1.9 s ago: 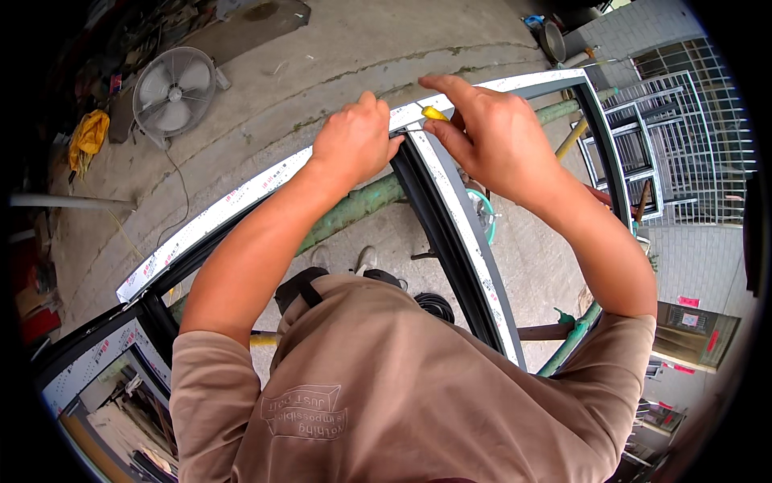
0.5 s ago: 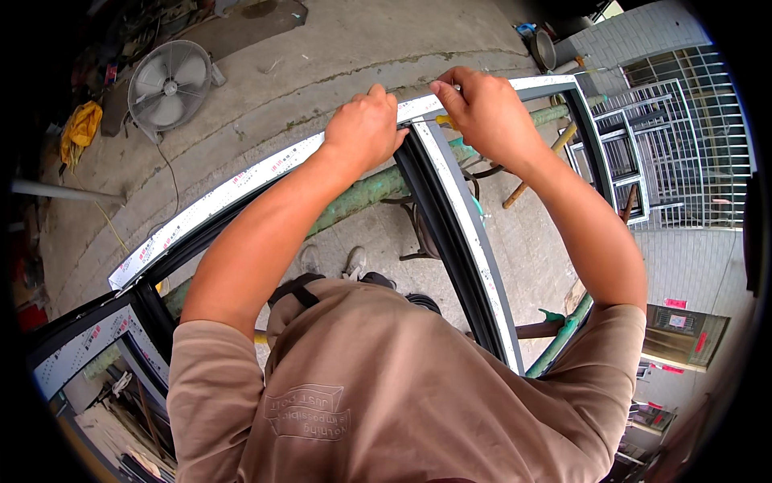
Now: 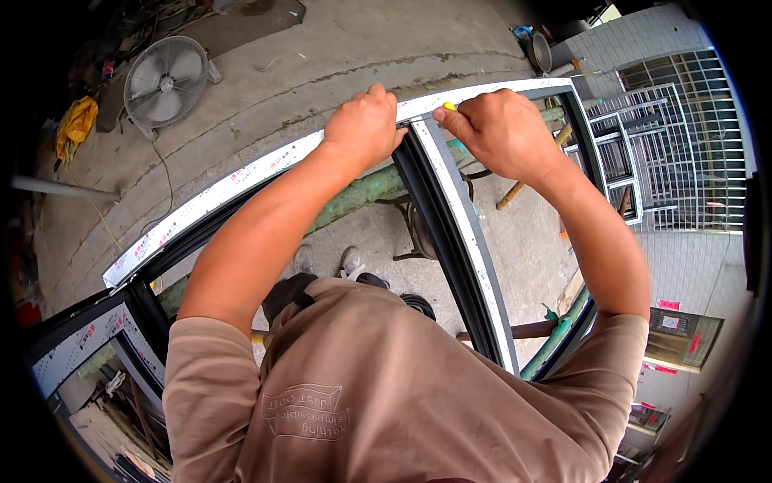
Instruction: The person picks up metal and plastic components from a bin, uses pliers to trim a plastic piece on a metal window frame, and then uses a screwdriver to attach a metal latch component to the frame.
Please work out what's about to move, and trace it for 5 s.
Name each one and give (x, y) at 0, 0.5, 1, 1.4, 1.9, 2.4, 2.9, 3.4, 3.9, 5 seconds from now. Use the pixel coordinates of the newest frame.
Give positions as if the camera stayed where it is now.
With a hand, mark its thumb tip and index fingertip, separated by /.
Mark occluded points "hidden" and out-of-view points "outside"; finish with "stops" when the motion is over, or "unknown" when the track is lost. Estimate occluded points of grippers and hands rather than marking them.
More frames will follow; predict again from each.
yellow T-handle hex key: (448, 109) (451, 124) (450, 120) (451, 127) (445, 119) (452, 122) (450, 127) (450, 125) (445, 127) (451, 123)
right hand: (445, 129)/(466, 116) (469, 134)/(437, 108) (454, 128)/(451, 99) (440, 105)/(459, 138) (446, 125)/(431, 99) (458, 128)/(451, 96) (464, 139)/(438, 109) (447, 107)/(452, 78) (431, 105)/(462, 148) (467, 133)/(446, 88)

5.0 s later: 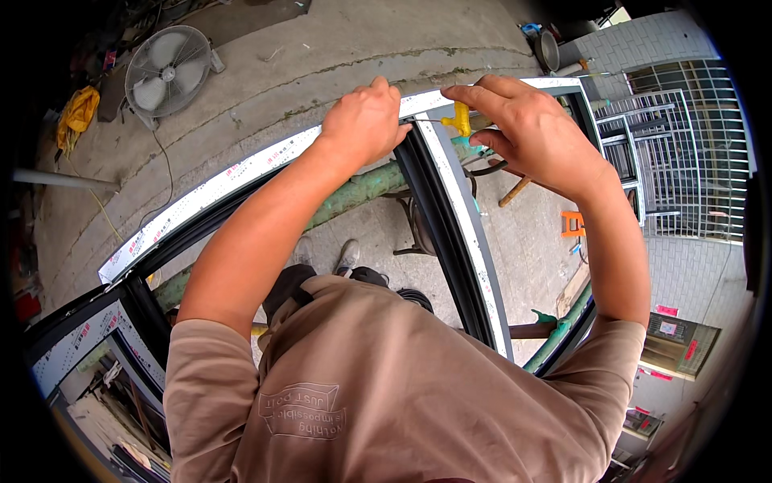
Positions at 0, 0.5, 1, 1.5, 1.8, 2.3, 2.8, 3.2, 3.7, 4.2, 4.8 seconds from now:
yellow T-handle hex key: (457, 121) (454, 123) (453, 126) (453, 122) (457, 118) (533, 183) (516, 188) (513, 186) (524, 183) (521, 174) (516, 164)
left hand: (403, 127)/(384, 107) (404, 128)/(383, 107) (399, 130)/(382, 108) (397, 132)/(384, 108) (390, 131)/(383, 107) (388, 129)/(388, 99) (384, 131)/(379, 100) (386, 133)/(375, 101) (364, 116)/(381, 107) (394, 231)/(403, 234) (390, 223)/(405, 236)
right hand: (473, 132)/(452, 84) (449, 109)/(480, 141) (474, 143)/(451, 109) (467, 136)/(458, 108) (476, 134)/(456, 119) (537, 185)/(531, 177) (517, 189)/(513, 183) (515, 186)/(511, 182) (527, 183)/(519, 179) (523, 173)/(514, 170) (518, 166)/(508, 166)

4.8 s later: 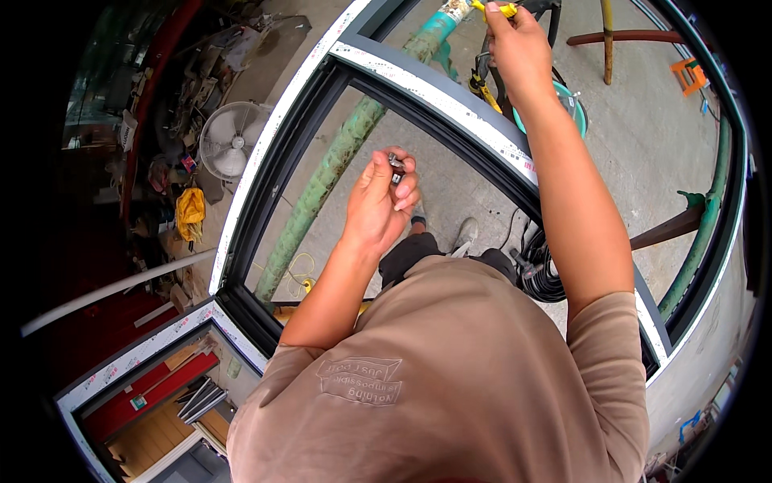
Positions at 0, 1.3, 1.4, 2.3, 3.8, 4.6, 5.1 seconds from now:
yellow T-handle hex key: (492, 8) (449, 37) (452, 39) (478, 37) (445, 62) (460, 57) (475, 61)
small metal latch block: (396, 162) (339, 47) (348, 45) (376, 36) (405, 62) (427, 70) (434, 75)
small metal latch block: (396, 178) (319, 60) (326, 54) (350, 37) hidden hidden hidden
left hand: (370, 151)/(401, 155) (336, 51)/(338, 39) (349, 48)/(344, 35) (387, 48)/(369, 30) (420, 82)/(410, 53) (436, 92)/(425, 62) (441, 97)/(432, 68)
right hand: (487, 8)/(494, 18) (458, 24)/(451, 39) (460, 25)/(453, 39) (489, 29)/(478, 34) (463, 69)/(458, 61) (467, 75)/(467, 65) (481, 78)/(486, 68)

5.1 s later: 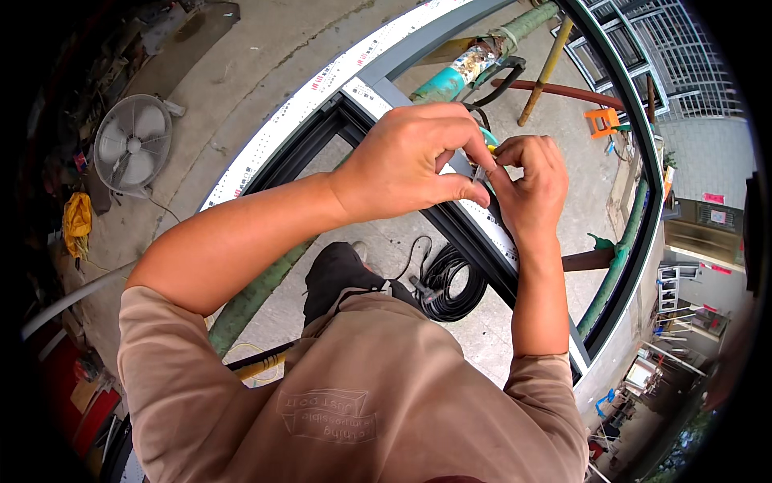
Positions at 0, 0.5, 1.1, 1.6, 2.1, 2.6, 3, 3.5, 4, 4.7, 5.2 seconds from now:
yellow T-handle hex key: (492, 149) (494, 141) (487, 169) (502, 137) (476, 146) (505, 143) (515, 148) (503, 138) (483, 129) (472, 138) (472, 140)
small metal latch block: (480, 175) (476, 176) (472, 176) (467, 147) (450, 101) (444, 111) (444, 115) (435, 107) (416, 86) (422, 102) (424, 108)
small metal latch block: hidden hidden hidden (433, 139) (449, 135) (471, 144) (475, 146) (471, 140) (454, 116) (444, 124) (447, 125)
left hand: (481, 202)/(484, 169) (478, 191)/(494, 178) (465, 181)/(497, 156) (470, 152)/(484, 134) (437, 85)/(464, 105) (458, 116)/(471, 118) (468, 162)/(463, 129) (461, 146)/(450, 123) (442, 115)/(435, 99) (431, 122)/(438, 115) (437, 124)/(441, 115)
right hand: (489, 165)/(507, 165) (490, 160)/(494, 153) (492, 163)/(501, 158) (511, 142)/(517, 133) (476, 157)/(481, 140) (466, 157)/(471, 139) (485, 149)/(468, 152) (472, 153)/(463, 160) (496, 146)/(494, 142) (482, 155)/(490, 145) (482, 157)/(490, 152)

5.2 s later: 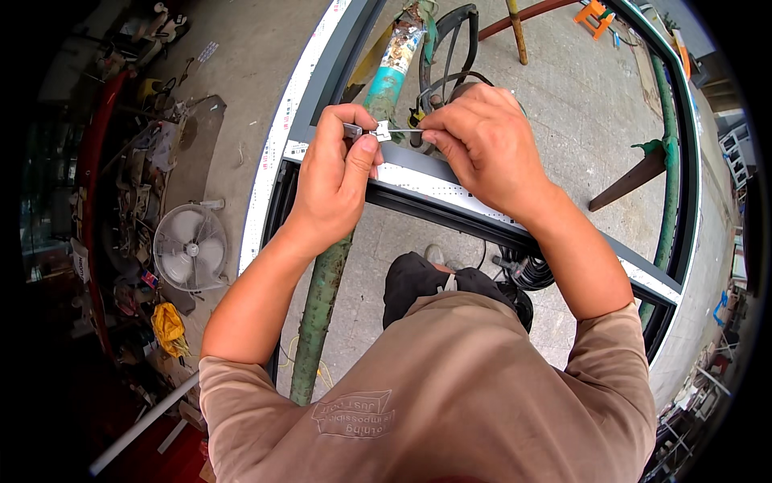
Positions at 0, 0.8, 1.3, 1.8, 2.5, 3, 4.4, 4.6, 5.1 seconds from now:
yellow T-handle hex key: (411, 130) (414, 138) (420, 144) (415, 142) (416, 142) (416, 119) (459, 142) (449, 158) (442, 130)
small metal latch block: (351, 130) (359, 137) (372, 151) (370, 149) (369, 147) (344, 127) (355, 141) (355, 159) (352, 157)
small metal latch block: (381, 132) (384, 137) (396, 149) (395, 147) (394, 145) (377, 131) (422, 124) (406, 142) (379, 153)
left hand: (370, 137)/(372, 126) (374, 143)/(378, 127) (386, 156)/(385, 140) (387, 155)/(383, 140) (384, 153)/(382, 140) (368, 133)/(371, 120) (379, 135)/(389, 124) (399, 155)/(390, 138) (378, 164)/(373, 149)
right hand: (432, 139)/(436, 130) (436, 144)/(439, 137) (438, 145)/(450, 139) (433, 144)/(441, 130) (435, 146)/(451, 138) (436, 135)/(439, 125) (425, 140)/(437, 128) (417, 155)/(428, 140) (417, 138)/(427, 130)

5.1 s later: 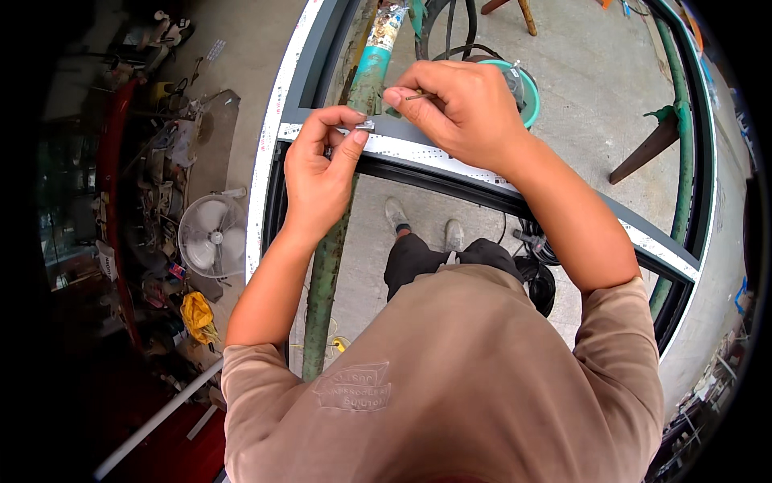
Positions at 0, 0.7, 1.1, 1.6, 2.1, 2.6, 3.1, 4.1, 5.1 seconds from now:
yellow T-handle hex key: (416, 97) (404, 93) (405, 92) (412, 91) (413, 161) (418, 158) (479, 149) (510, 294) (477, 192)
small metal latch block: (339, 132) (370, 191) hidden hidden hidden hidden hidden hidden hidden
small metal latch block: (364, 126) (398, 163) (401, 165) (405, 164) (411, 160) (416, 160) (413, 159) (422, 160) (424, 158)
left hand: (364, 136)/(358, 122) (395, 168)/(385, 166) (394, 164)/(381, 157) (401, 162)/(385, 156) (408, 163)/(388, 172) (409, 167)/(389, 171) (408, 162)/(389, 163) (414, 164)/(399, 164) (415, 163)/(398, 165)
right hand: (391, 107)/(402, 98) (389, 95)/(405, 91) (389, 97)/(403, 92) (393, 98)/(404, 94) (429, 175)/(399, 160) (430, 168)/(410, 158) (480, 41)/(449, 84) (499, 259)/(497, 282) (517, 221)/(504, 204)

